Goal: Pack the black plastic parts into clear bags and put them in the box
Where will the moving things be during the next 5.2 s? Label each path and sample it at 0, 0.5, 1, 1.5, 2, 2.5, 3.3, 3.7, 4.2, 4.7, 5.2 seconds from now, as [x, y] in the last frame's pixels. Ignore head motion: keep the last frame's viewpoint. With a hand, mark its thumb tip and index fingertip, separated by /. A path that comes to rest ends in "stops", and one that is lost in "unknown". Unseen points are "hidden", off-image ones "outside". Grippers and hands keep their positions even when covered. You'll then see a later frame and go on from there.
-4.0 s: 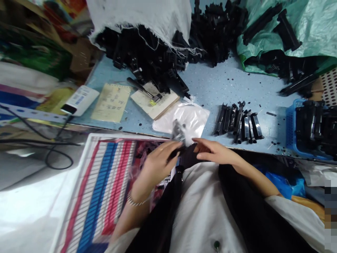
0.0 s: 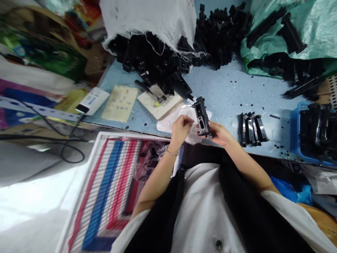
black plastic part: [202, 117] [202, 117] [206, 118] [209, 119] [215, 134] [218, 122] hidden hidden hidden hidden hidden
clear plastic bag: [185, 123] [187, 124] [188, 124] [187, 122] [187, 120] [195, 120] hidden hidden hidden hidden hidden
black plastic part: [246, 129] [246, 129] [246, 129] [246, 129] [246, 129] [246, 129] [227, 124] [220, 110] [209, 131] [193, 128] hidden
left hand: [191, 122]/[191, 121] [190, 122]/[182, 118] [192, 122]/[185, 119] [190, 124]/[193, 122] [195, 129]/[201, 114] [203, 144]/[210, 137] [199, 128]/[200, 128] [195, 122]/[193, 122] [187, 122]/[193, 112] [198, 155]/[205, 142] [181, 145]/[181, 149]
right hand: [206, 122]/[203, 123] [206, 121]/[206, 124] [211, 122]/[209, 124] [212, 123]/[210, 124] [218, 136]/[216, 142] [216, 136]/[210, 134] [231, 133]/[230, 130] [218, 120]/[215, 122] [213, 137]/[208, 139] [208, 144]/[205, 140] [257, 136]/[257, 134]

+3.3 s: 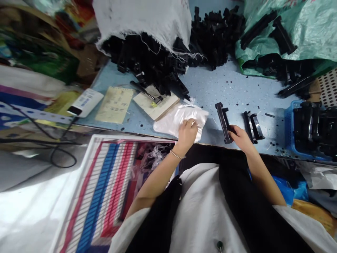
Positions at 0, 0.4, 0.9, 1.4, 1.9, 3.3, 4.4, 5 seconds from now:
black plastic part: [224, 123] [216, 109] [206, 130] [189, 127] hidden hidden hidden hidden
black plastic part: [253, 126] [253, 126] [253, 126] [253, 126] [251, 126] [203, 134] hidden hidden
left hand: [197, 127]/[198, 128] [192, 122]/[190, 122] [184, 122]/[190, 111] [196, 154]/[202, 141] [179, 146]/[179, 150] [185, 129]/[194, 116] [187, 135]/[194, 130] [212, 12]/[200, 12]
right hand: [228, 132]/[227, 129] [215, 119]/[212, 121] [210, 136]/[206, 139] [206, 143]/[202, 139] [254, 134]/[254, 133] [208, 140]/[204, 143] [233, 120]/[229, 117] [231, 10]/[235, 7]

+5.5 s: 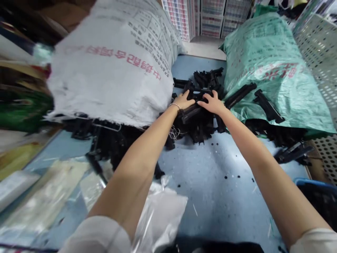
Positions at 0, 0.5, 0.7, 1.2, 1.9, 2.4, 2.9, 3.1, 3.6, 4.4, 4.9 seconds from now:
heap of black plastic parts: [199, 114] [226, 167] [239, 190] [243, 236] stops
black plastic part: hidden hidden hidden hidden [238, 186] outside outside outside outside outside outside
black plastic part: hidden hidden hidden [265, 196] [265, 196] [265, 196] [265, 196] [265, 196] [253, 241] outside outside
black plastic part: hidden hidden hidden hidden hidden hidden hidden hidden hidden [267, 222] [270, 190]
left hand: [195, 103]/[187, 91] [223, 147]/[216, 129] [237, 164]/[230, 148] [227, 169]/[230, 166] [231, 178]/[230, 158] outside outside/[218, 252] [225, 249]/[216, 221] outside/[234, 232] outside/[204, 237] [209, 234]/[206, 211]
right hand: [198, 103]/[203, 98] [240, 157]/[240, 146] [262, 180]/[262, 163] [275, 248]/[270, 226] [214, 202]/[212, 185] outside/[228, 245] outside outside [265, 252]/[257, 237] outside [267, 193]/[267, 179]

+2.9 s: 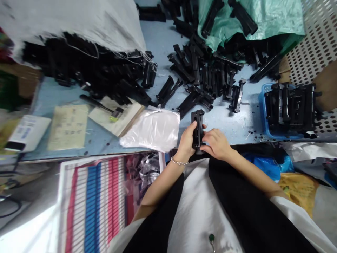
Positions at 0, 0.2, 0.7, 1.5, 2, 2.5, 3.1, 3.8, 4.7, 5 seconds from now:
black plastic part: [197, 131] [203, 128] [213, 126] [229, 124] stops
black plastic part: [237, 96] [237, 96] [223, 112] [194, 127] [198, 127] [216, 124] stops
black plastic part: hidden hidden hidden [229, 87] [240, 88] [213, 124] [191, 122] hidden hidden [206, 124]
black plastic part: hidden hidden hidden hidden hidden hidden hidden [224, 92] [192, 129] [193, 128]
left hand: [197, 121]/[203, 126] [207, 124]/[201, 117] [212, 119]/[211, 110] [199, 121]/[192, 117] [198, 123]/[194, 116] [215, 121]/[211, 112] [192, 119]/[189, 111] [208, 118]/[207, 105] [190, 115]/[197, 117] unknown
right hand: [201, 142]/[202, 141] [208, 131]/[209, 131] [233, 119]/[229, 117] [195, 152]/[201, 145] [239, 97]/[241, 90] [219, 122]/[218, 113] [201, 134]/[203, 136] [236, 107]/[221, 111] [193, 152]/[197, 143] [214, 99]/[212, 99]

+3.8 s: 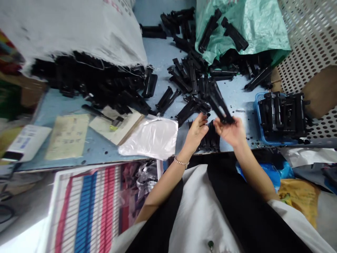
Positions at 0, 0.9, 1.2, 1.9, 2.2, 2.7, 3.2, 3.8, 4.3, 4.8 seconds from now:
black plastic part: [220, 103] [189, 137] [191, 136] stops
black plastic part: hidden [214, 95] [214, 95] [207, 130] [203, 130] [187, 121] [182, 119] [175, 137] [170, 133] [158, 130]
left hand: [204, 127]/[203, 115] [188, 125]/[194, 126] unknown
right hand: [231, 116]/[218, 120] [190, 160]/[195, 151] [210, 108]/[208, 108] [220, 127]/[216, 127] [209, 118]/[207, 127] [198, 142]/[202, 141] [209, 136]/[207, 126] [188, 153]/[188, 140] [185, 144]/[185, 141] [169, 136]/[170, 136]

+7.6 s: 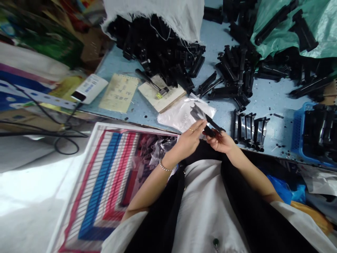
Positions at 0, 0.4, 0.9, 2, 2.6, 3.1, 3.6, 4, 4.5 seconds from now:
black plastic part: [249, 129] [249, 129] [249, 129] [249, 129] [249, 129] [249, 129] [248, 131] [234, 123] [217, 106]
black plastic part: [239, 126] [239, 126] [238, 125] [221, 116] [211, 129] [175, 144] hidden hidden hidden
black plastic part: [206, 122] [203, 127] [164, 161] hidden hidden hidden hidden hidden hidden
clear plastic bag: [190, 116] [189, 115] [159, 154] hidden hidden hidden hidden hidden hidden
clear plastic bag: hidden hidden [187, 117] [188, 116] [189, 115] [173, 140] hidden hidden hidden
left hand: [195, 134]/[207, 120] [191, 137]/[199, 123] [169, 163]/[173, 152] [197, 121]/[197, 121] [193, 128]/[203, 114] [181, 158]/[185, 150] unknown
right hand: [210, 132]/[208, 133] [207, 134]/[204, 138] [228, 131]/[225, 127] [222, 123]/[219, 117] [211, 132]/[208, 131] [225, 133]/[219, 128] [250, 122]/[240, 120] [242, 125]/[238, 121] [215, 119]/[213, 122]

